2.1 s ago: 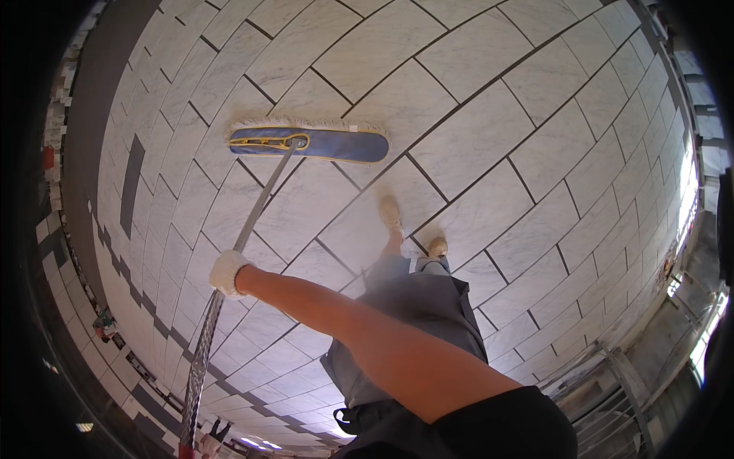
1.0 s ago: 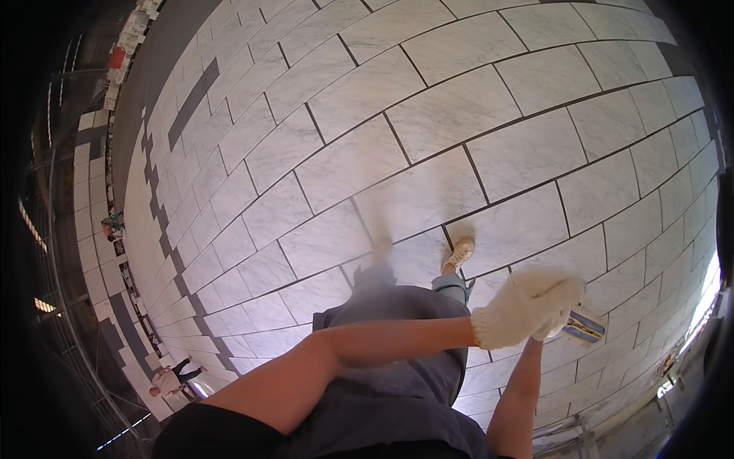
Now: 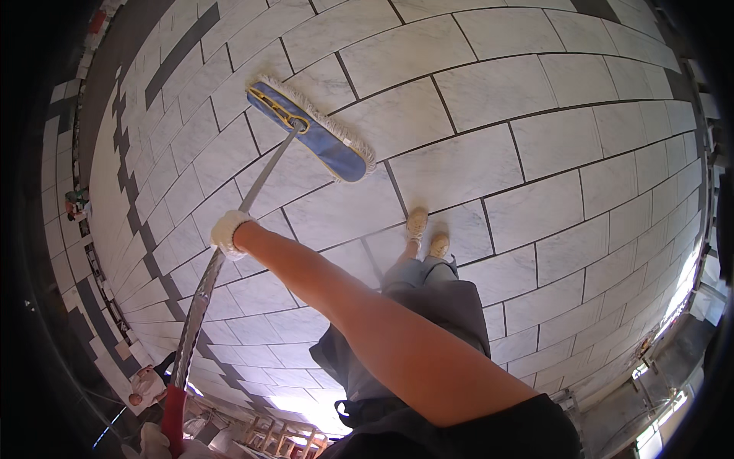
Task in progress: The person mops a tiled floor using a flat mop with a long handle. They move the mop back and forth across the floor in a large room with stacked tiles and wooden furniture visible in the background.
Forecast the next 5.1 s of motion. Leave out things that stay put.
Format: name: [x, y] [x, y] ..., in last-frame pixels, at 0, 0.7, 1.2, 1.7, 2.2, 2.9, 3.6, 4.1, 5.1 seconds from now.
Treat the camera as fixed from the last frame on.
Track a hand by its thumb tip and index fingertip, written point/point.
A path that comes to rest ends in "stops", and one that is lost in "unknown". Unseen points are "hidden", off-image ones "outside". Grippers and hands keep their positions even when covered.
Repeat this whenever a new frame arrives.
blue flat mop with long metal handle: [249, 201] [475, 301] [494, 295] [226, 251] [181, 279] [380, 362] [305, 341] [156, 250] [268, 388]
left hand: [139, 420]/[128, 446] [302, 333]/[337, 332] [426, 298]/[438, 297] [142, 360]/[142, 355] [117, 398]/[107, 394] [309, 380]/[313, 380] [220, 339]/[223, 346] [73, 305]/[70, 299] [209, 381]/[214, 383]
right hand: [235, 247]/[228, 248] [479, 277]/[476, 270] [511, 272]/[515, 262] [221, 274]/[221, 274] [175, 306]/[175, 306] [415, 342]/[422, 334] [358, 327]/[362, 321] [149, 254]/[147, 252] [292, 372]/[305, 374]

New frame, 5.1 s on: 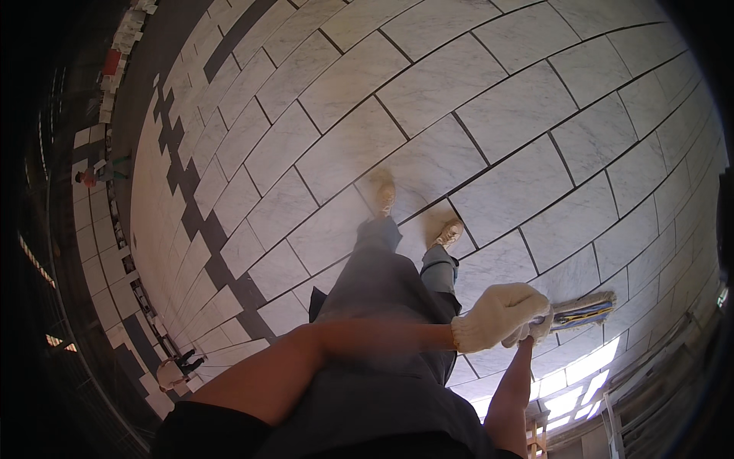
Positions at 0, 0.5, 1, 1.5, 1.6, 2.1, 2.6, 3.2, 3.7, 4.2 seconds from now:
blue flat mop with long metal handle: [560, 314] [467, 261] [225, 218] [173, 258] [177, 270] [271, 263] [431, 270] [228, 241] [177, 232] [249, 314]
left hand: [540, 300]/[537, 310] [359, 220]/[369, 210] [167, 280]/[171, 275] [131, 339]/[128, 335] [130, 354]/[125, 349] [159, 296]/[167, 292] [321, 295]/[331, 301] [147, 275]/[153, 278] [94, 314]/[97, 309] [155, 303]/[157, 308]
right hand: [531, 311]/[546, 308] [503, 246]/[508, 231] [274, 193]/[269, 193] [205, 251]/[204, 254] [207, 262]/[207, 263] [333, 236]/[327, 230] [481, 250]/[487, 237] [266, 230]/[264, 227] [177, 248]/[176, 247] [286, 295]/[286, 291]

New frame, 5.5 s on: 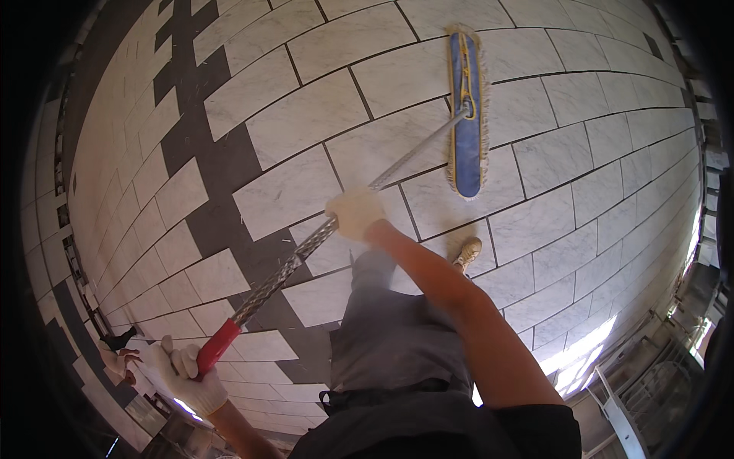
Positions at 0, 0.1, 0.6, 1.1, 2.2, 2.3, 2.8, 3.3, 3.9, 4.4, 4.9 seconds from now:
blue flat mop with long metal handle: [376, 186] [300, 180] [269, 241] [481, 332] [207, 316] [200, 315] [318, 389] [368, 413] [183, 326] [143, 288] [195, 370]
left hand: [158, 351]/[165, 340] [130, 380]/[126, 366] unknown
right hand: [341, 218]/[338, 216] [279, 221]/[275, 222] [241, 276]/[239, 275] [491, 301]/[494, 293] [192, 315]/[189, 312] [188, 315]/[185, 313] [290, 357]/[288, 354] [385, 388]/[392, 385] [212, 302]/[211, 295] [137, 274]/[134, 271] [227, 341]/[228, 338]

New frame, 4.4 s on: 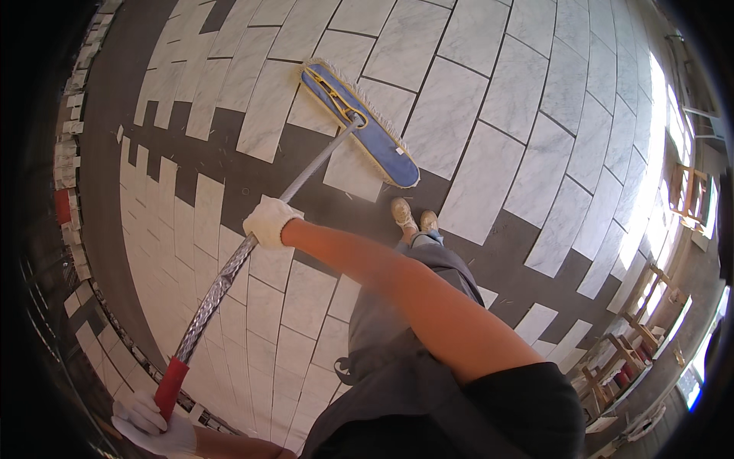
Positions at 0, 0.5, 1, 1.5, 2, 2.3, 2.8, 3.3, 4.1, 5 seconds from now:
blue flat mop with long metal handle: [288, 195] [436, 260] [441, 271] [274, 257] [224, 215] [185, 185] [144, 163] [129, 141] [115, 51] [149, 4]
left hand: [119, 414]/[121, 396] [258, 317]/[279, 351] [351, 313]/[362, 321] [170, 272]/[175, 285] [138, 214]/[140, 226] [115, 188]/[114, 199] [93, 159]/[95, 165] [84, 130]/[87, 133] unknown
right hand: [268, 237]/[262, 237] [438, 237]/[435, 231] [461, 242]/[461, 236] [335, 232]/[337, 226] [285, 209]/[288, 205] [242, 186]/[244, 182] [192, 165]/[195, 162] [166, 146]/[168, 144] [136, 60]/[139, 55] [178, 21]/[183, 15]

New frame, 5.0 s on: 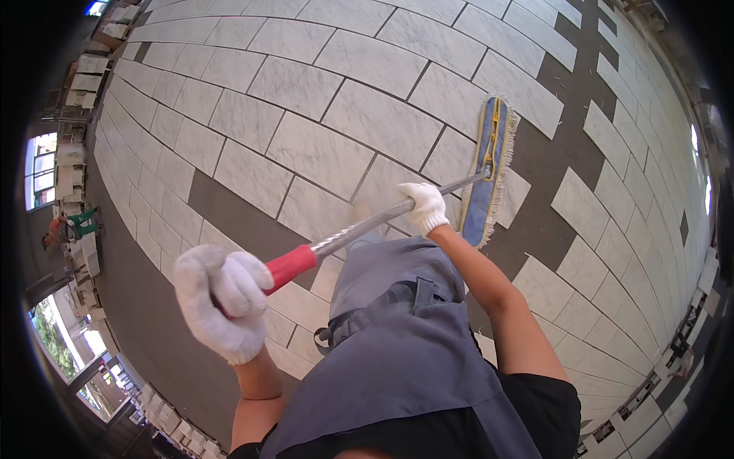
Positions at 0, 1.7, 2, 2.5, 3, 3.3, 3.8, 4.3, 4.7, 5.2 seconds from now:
blue flat mop with long metal handle: [399, 209] [328, 127] [224, 87] [128, 129] [142, 131] [170, 136] [267, 195] [181, 158] [161, 145] [148, 121]
left hand: [193, 274]/[228, 258] [212, 84]/[219, 87] [129, 100]/[137, 96] [67, 182]/[73, 178] [50, 180]/[56, 176] [95, 134]/[100, 126] [177, 154]/[180, 162] [115, 142]/[119, 147] [106, 136]/[108, 140] [107, 111]/[108, 113]
right hand: [407, 207]/[402, 194] [384, 146]/[389, 139] [283, 103]/[281, 97] [151, 135]/[149, 137] [139, 158]/[139, 158] [206, 145]/[205, 140] [336, 204]/[341, 202] [241, 163]/[246, 157] [218, 150]/[221, 143] [195, 126]/[199, 122]

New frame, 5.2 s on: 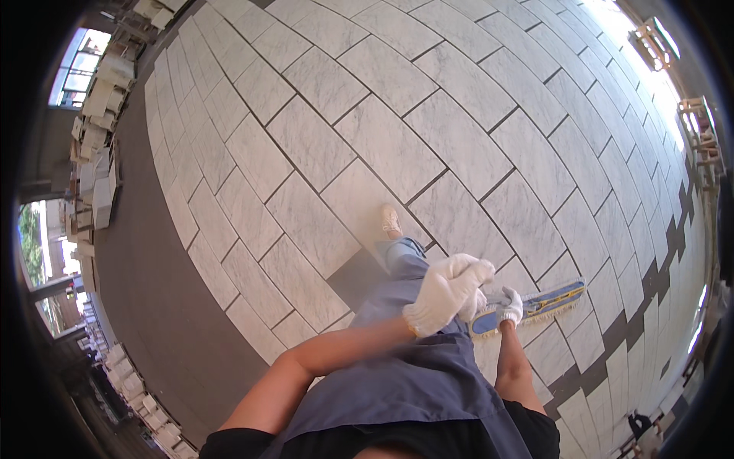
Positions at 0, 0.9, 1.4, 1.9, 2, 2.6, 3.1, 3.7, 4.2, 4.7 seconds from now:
blue flat mop with long metal handle: [500, 301] [227, 91] [278, 109] [259, 60] [232, 49] [189, 17] [234, 36] [207, 46] [142, 60] [136, 55]
left hand: [480, 266]/[484, 276] [79, 124]/[86, 110] [180, 76]/[184, 81] [189, 42]/[198, 36] [160, 38]/[168, 32] [123, 10]/[124, 6] [192, 4]/[197, 4] [165, 30]/[168, 31] [93, 74]/[98, 70] [94, 55]/[99, 51]
right hand: [504, 296]/[505, 288] [248, 115]/[243, 114] [330, 140]/[333, 132] [292, 89]/[295, 84] [254, 75]/[256, 70] [196, 34]/[195, 35] [262, 71]/[265, 67] [239, 72]/[242, 69] [156, 71]/[155, 71] [151, 69]/[151, 67]

